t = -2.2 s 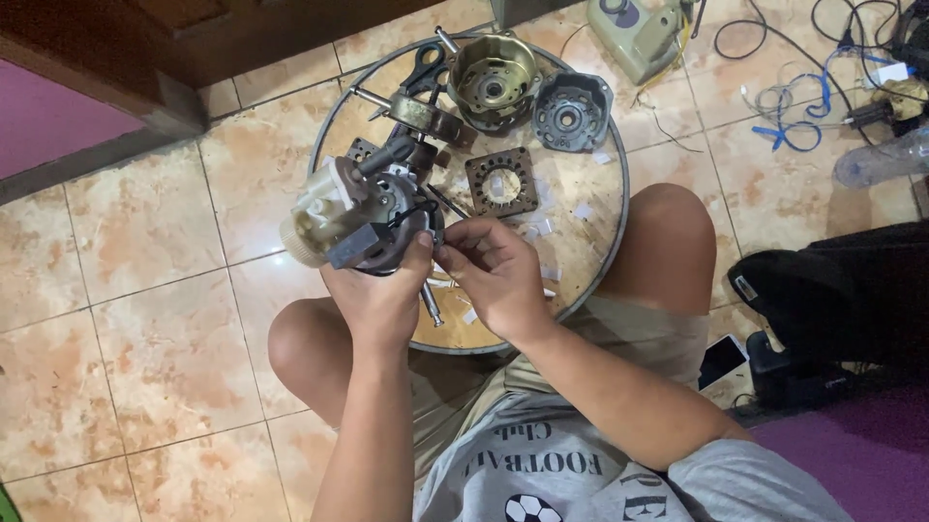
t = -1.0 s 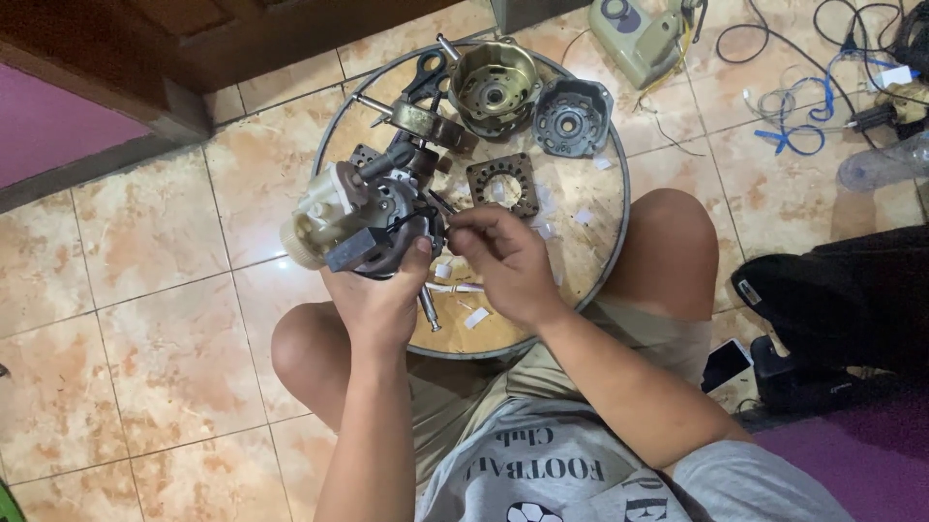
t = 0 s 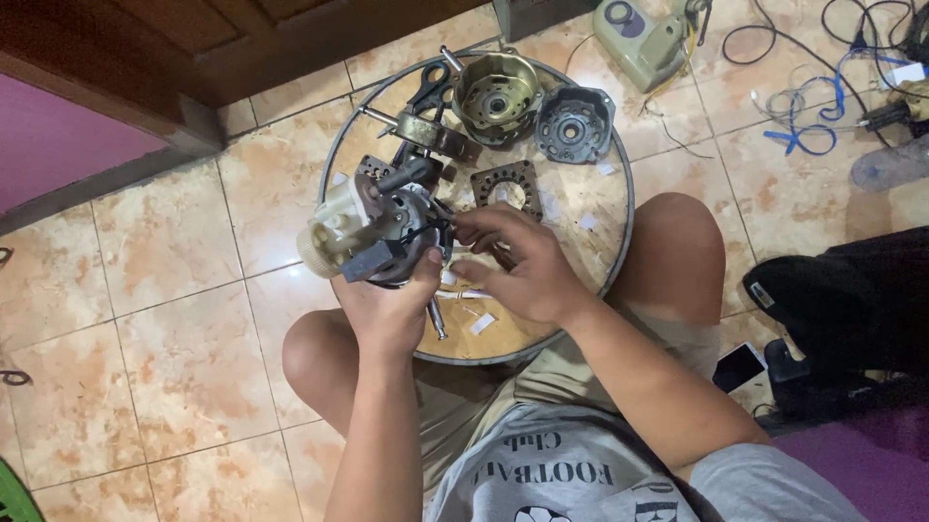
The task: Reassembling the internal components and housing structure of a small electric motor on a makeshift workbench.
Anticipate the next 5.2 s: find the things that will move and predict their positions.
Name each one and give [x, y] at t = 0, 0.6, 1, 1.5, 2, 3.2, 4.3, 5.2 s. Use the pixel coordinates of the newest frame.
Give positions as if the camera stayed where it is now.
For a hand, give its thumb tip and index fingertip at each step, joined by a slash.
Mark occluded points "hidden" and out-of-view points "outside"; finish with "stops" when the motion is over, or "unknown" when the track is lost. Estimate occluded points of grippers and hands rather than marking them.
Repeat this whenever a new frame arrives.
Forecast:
electric fan motor with cream plastic gearbox: [377, 228] [379, 230] [379, 229] [376, 231] [383, 228] [380, 229] [388, 234] [422, 221]
left hand: [436, 262]/[400, 226] [436, 261]/[400, 223] [439, 258]/[404, 221] [434, 256]/[412, 236] [442, 260]/[403, 221] [437, 258]/[408, 229] [441, 271]/[403, 219] [443, 288]/[386, 178]
right hand: [457, 269]/[460, 218] [460, 270]/[455, 214] [460, 260]/[453, 217] [472, 252]/[466, 221] [453, 261]/[457, 252] [452, 262]/[462, 248] [473, 264]/[470, 257] [480, 218]/[477, 209]

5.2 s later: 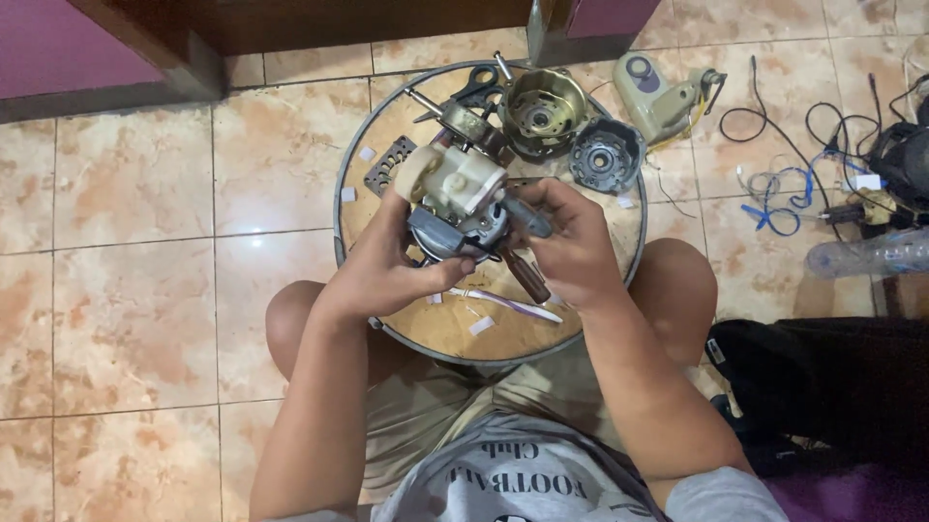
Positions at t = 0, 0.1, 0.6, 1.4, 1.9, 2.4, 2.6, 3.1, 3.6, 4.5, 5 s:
electric fan motor with cream plastic gearbox: [459, 203] [458, 202] [468, 187] [450, 200] [434, 197] [437, 197] [434, 197] [423, 183] stops
small metal screw: hidden hidden hidden hidden hidden hidden hidden [535, 196] [517, 181] [501, 198] [486, 225]
left hand: [472, 271]/[436, 152] [466, 272]/[433, 155] [439, 285]/[395, 145] [476, 257]/[448, 164] [458, 250]/[435, 166] [465, 251]/[435, 167] [461, 249]/[433, 172] [446, 227]/[438, 166] [445, 222]/[442, 164] [444, 222]/[444, 167] [464, 221]/[432, 152]
right hand: [511, 212]/[509, 203] [512, 211]/[509, 205] [517, 204]/[518, 201] [515, 221]/[515, 184] [559, 279]/[548, 270] [560, 275]/[551, 270] [568, 266]/[555, 247] [538, 207]/[546, 191] [527, 196]/[529, 181] [512, 216]/[511, 200] [511, 212]/[507, 206]

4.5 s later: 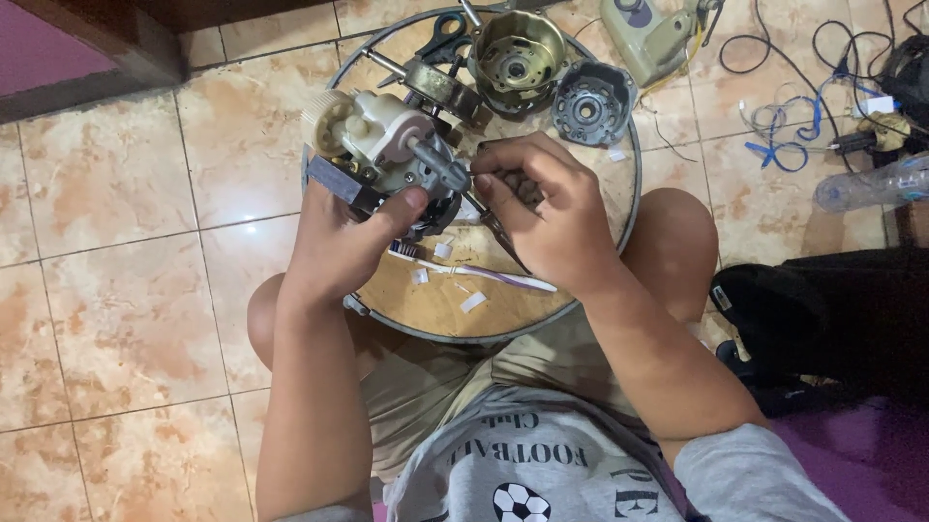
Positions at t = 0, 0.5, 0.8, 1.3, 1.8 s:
electric fan motor with cream plastic gearbox: [386, 157] [388, 160] [387, 155] [400, 169] [403, 164]
small metal screw: [469, 171] [454, 201] [446, 219] [489, 173] hidden
left hand: [409, 202]/[405, 141] [431, 199]/[392, 127] [432, 194]/[395, 120] [431, 205]/[388, 143] [429, 208]/[398, 151]
right hand: [482, 189]/[479, 172] [481, 185]/[475, 179] [456, 220]/[452, 213] [497, 172]/[488, 165] [483, 196]/[471, 166]

